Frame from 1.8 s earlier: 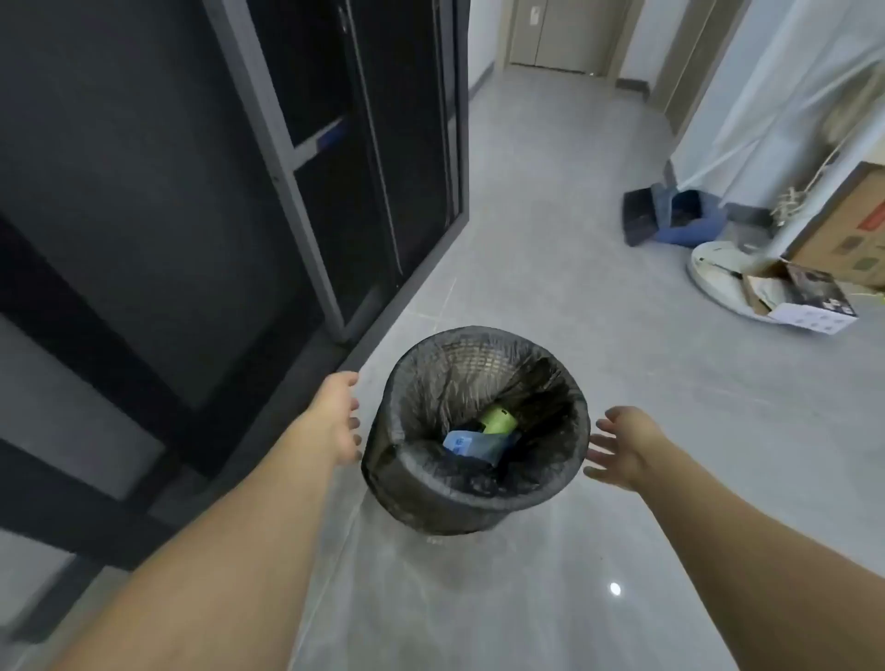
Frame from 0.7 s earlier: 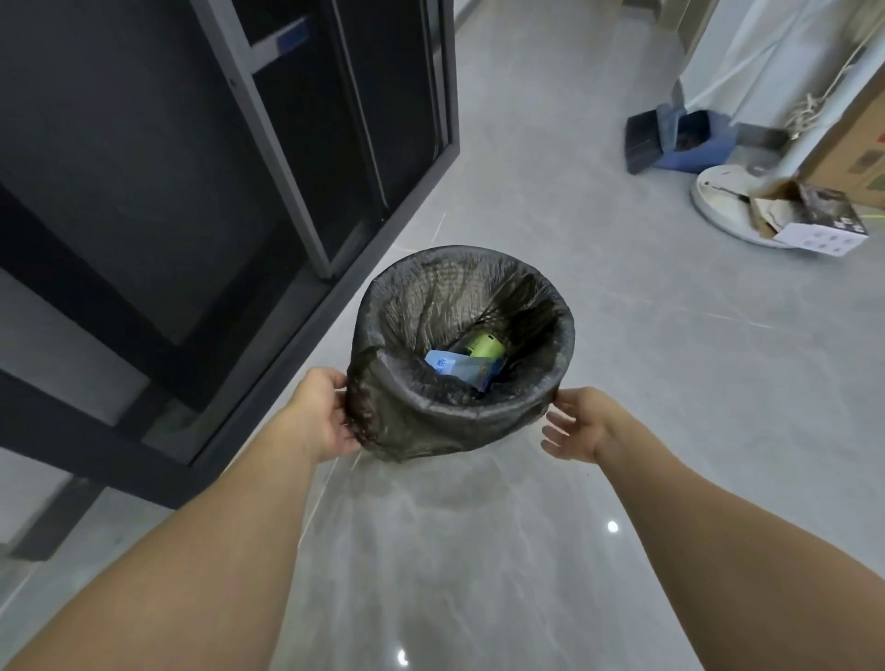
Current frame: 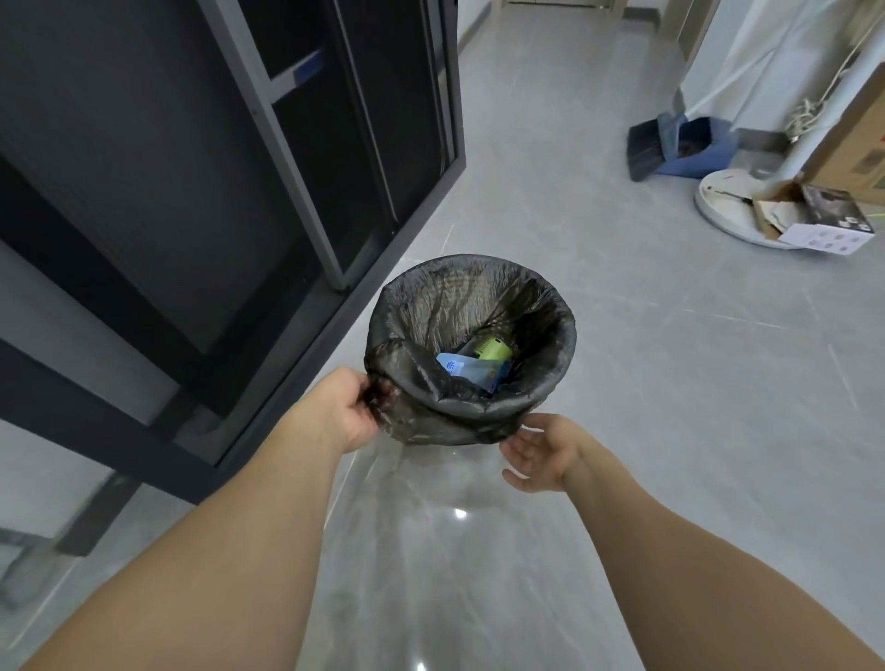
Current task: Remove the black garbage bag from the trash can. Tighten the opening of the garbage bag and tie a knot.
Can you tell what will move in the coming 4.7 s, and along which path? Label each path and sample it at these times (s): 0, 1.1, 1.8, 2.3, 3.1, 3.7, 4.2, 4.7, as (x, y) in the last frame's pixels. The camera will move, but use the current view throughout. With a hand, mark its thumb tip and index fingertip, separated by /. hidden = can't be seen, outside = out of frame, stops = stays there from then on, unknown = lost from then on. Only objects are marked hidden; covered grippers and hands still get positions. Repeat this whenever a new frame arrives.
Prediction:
black garbage bag: (470, 349) (496, 330) (526, 151) outside outside (881, 569) outside (880, 623)
left hand: (368, 391)/(385, 380) (385, 245)/(388, 236) outside unknown
right hand: (512, 425)/(504, 434) (660, 229)/(643, 222) outside outside outside outside outside outside

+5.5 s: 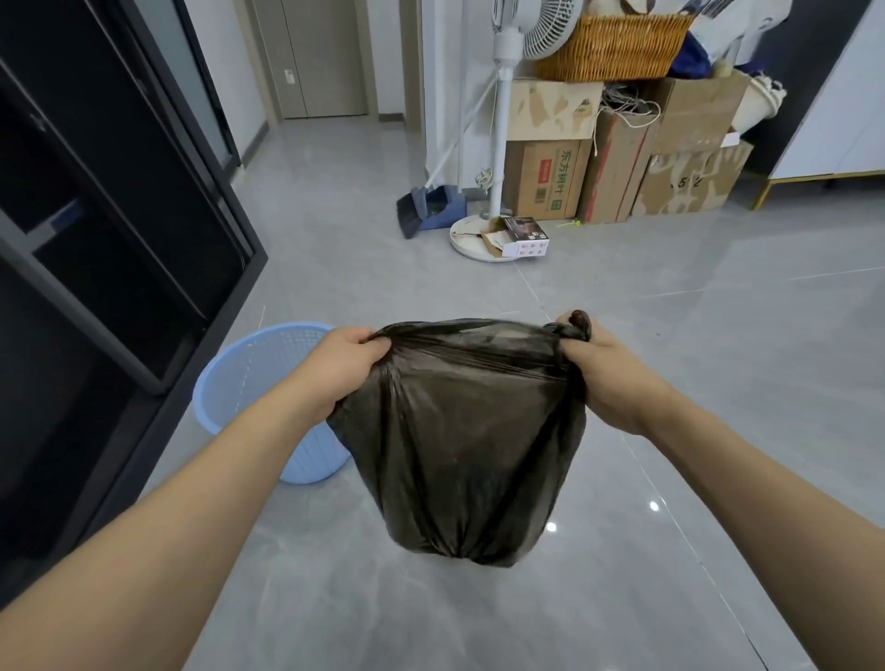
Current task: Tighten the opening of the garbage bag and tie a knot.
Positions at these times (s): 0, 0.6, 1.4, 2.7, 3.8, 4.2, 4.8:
black garbage bag: (466, 432) (502, 404) (494, 451) (562, 413) (576, 481) (569, 489) (594, 379)
left hand: (389, 338)/(400, 349) (421, 354)/(421, 349) (449, 318)/(457, 305) (525, 424)/(545, 354) (571, 486)/(599, 470) (564, 478)/(591, 431) (589, 400)/(582, 379)
right hand: (537, 345)/(552, 345) (540, 311)/(516, 324) (484, 379)/(469, 357) (559, 249)/(561, 263) (577, 262)/(582, 282) (567, 250)/(560, 260) (560, 241)/(545, 263)

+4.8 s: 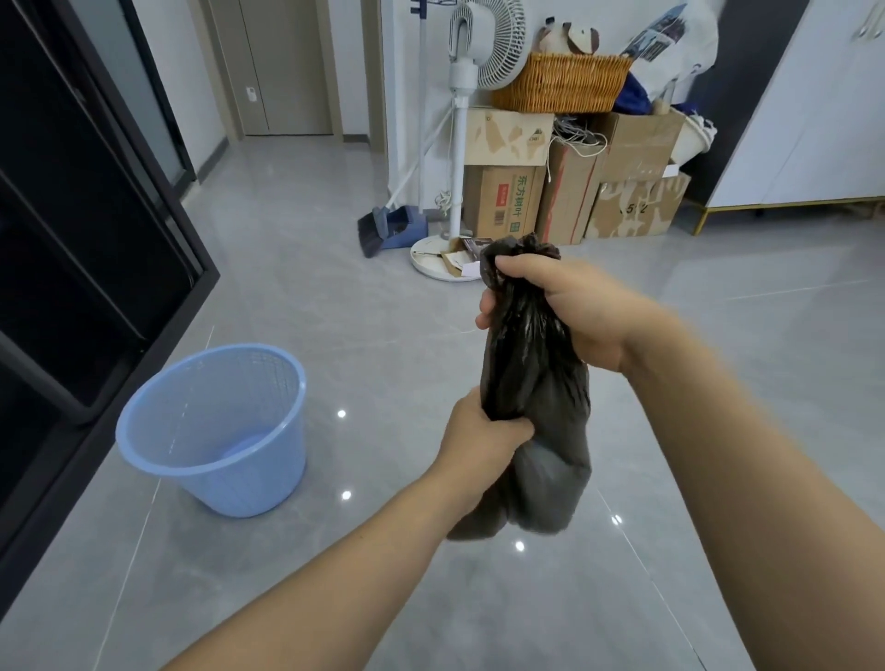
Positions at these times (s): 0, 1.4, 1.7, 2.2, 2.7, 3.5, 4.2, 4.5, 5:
black garbage bag: (532, 401) (496, 446) (444, 436) (461, 437) (492, 462) (472, 451) (512, 472) (487, 456) (500, 447)
left hand: (531, 422)/(525, 400) (510, 381)/(479, 404) (471, 339)/(473, 386) (446, 338)/(437, 334) (445, 355)/(451, 363) (418, 325)/(452, 341) (439, 429)/(427, 385) (406, 451)/(405, 436) (415, 349)/(428, 370)
right hand: (494, 264)/(480, 286) (587, 295)/(532, 314) (469, 423)/(444, 393) (456, 423)/(446, 416) (473, 396)/(451, 431) (487, 441)/(462, 440) (470, 432)/(474, 430) (471, 408)/(477, 406) (486, 409)/(462, 417)

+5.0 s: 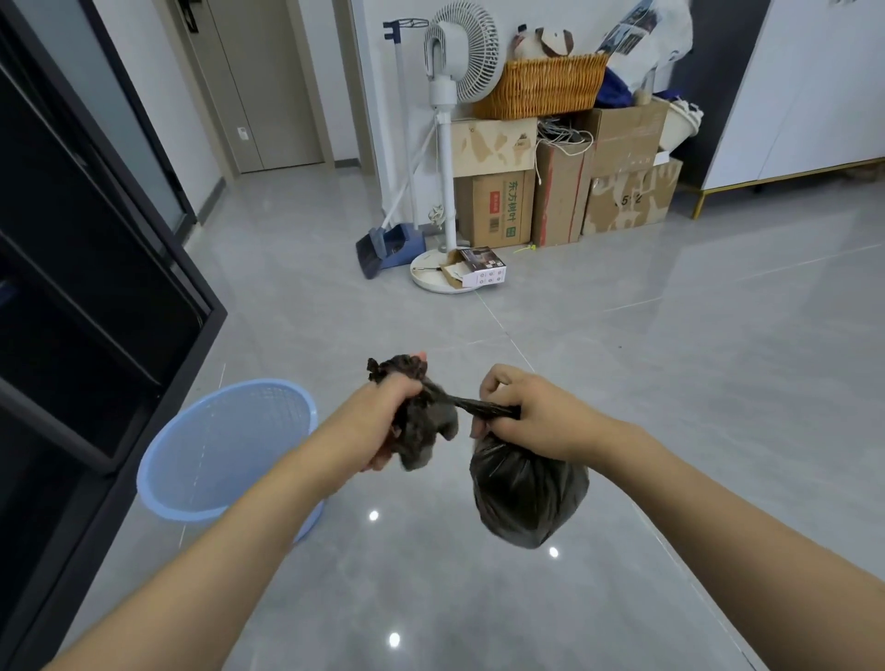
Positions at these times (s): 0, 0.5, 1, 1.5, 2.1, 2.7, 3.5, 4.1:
black garbage bag: (512, 463) (498, 482) (532, 452) (534, 464) (518, 460) (531, 469) (527, 470) (523, 448)
left hand: (415, 375)/(431, 393) (431, 400)/(439, 454) (393, 419)/(386, 447) (444, 383)/(450, 351) (452, 441)/(442, 468) (410, 431)/(391, 437) (440, 436)/(441, 446) (419, 426)/(413, 335)
right hand: (494, 425)/(470, 436) (497, 430)/(492, 436) (528, 381)/(526, 372) (523, 398)/(512, 397) (514, 370)/(489, 372) (523, 406)/(529, 421) (513, 405)/(484, 407) (514, 399)/(499, 409)

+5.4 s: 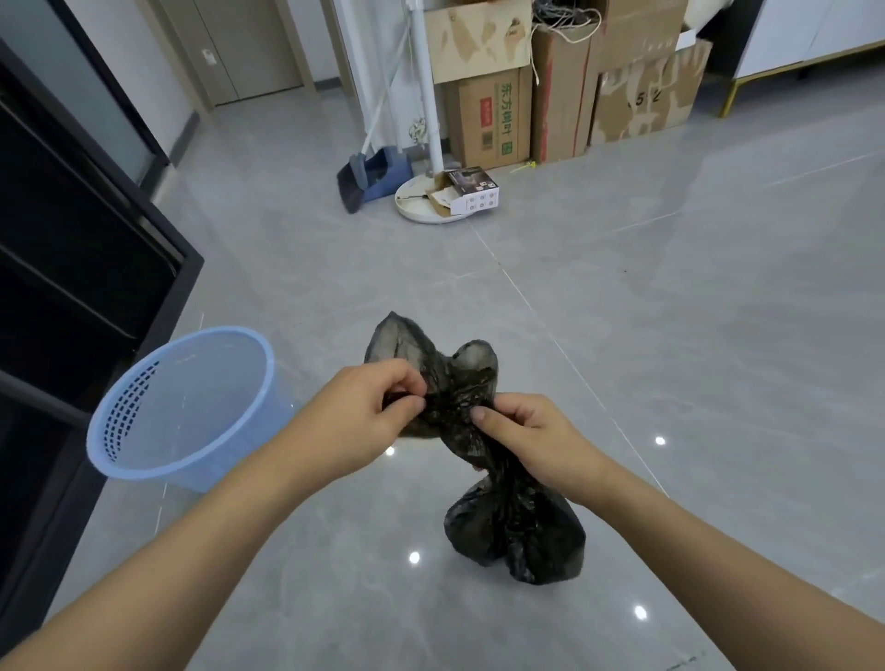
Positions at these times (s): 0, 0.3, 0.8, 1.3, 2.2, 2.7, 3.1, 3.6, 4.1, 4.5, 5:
black garbage bag: (501, 477) (501, 485) (540, 507) (498, 487) (531, 519) (522, 516) (511, 503) (534, 508) (541, 516) stops
left hand: (423, 397)/(425, 402) (410, 324)/(396, 355) (456, 401)/(402, 441) (403, 392)/(394, 403) (417, 422)/(397, 464) (412, 395)/(423, 430) (428, 464)/(427, 484) (414, 452)/(372, 478) (351, 345)/(394, 345) (398, 456)/(384, 466) (420, 461)/(402, 460)
right hand: (472, 408)/(456, 423) (466, 406)/(450, 409) (466, 445)/(456, 439) (483, 445)/(487, 456) (505, 461)/(498, 468) (488, 449)/(496, 456) (482, 446)/(489, 454) (508, 444)/(509, 454) (514, 455)/(515, 467) (503, 465)/(508, 457) (494, 456)/(497, 454)

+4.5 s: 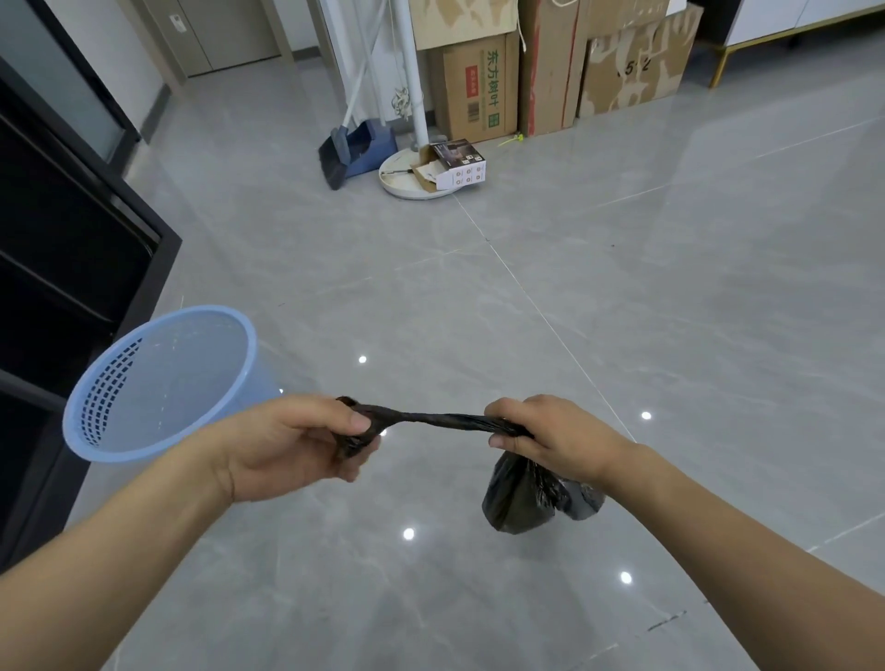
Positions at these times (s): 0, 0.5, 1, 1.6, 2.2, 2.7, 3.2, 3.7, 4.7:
black garbage bag: (526, 481) (522, 487) (506, 488) (521, 508) (504, 495) (520, 484) (516, 480) (511, 486) (491, 473)
left hand: (381, 428)/(367, 440) (406, 436)/(388, 435) (403, 394)/(406, 399) (444, 405)/(460, 414) (465, 448)/(447, 453) (450, 439)/(438, 467) (483, 460)/(472, 484) (451, 487)/(456, 502) (442, 477)/(437, 494)
right hand: (489, 437)/(495, 429) (481, 429)/(484, 427) (479, 411)/(499, 451) (487, 411)/(501, 453) (501, 417)/(478, 393) (510, 432)/(488, 402) (512, 421)/(489, 422) (512, 440)/(495, 434) (513, 469)/(494, 434)

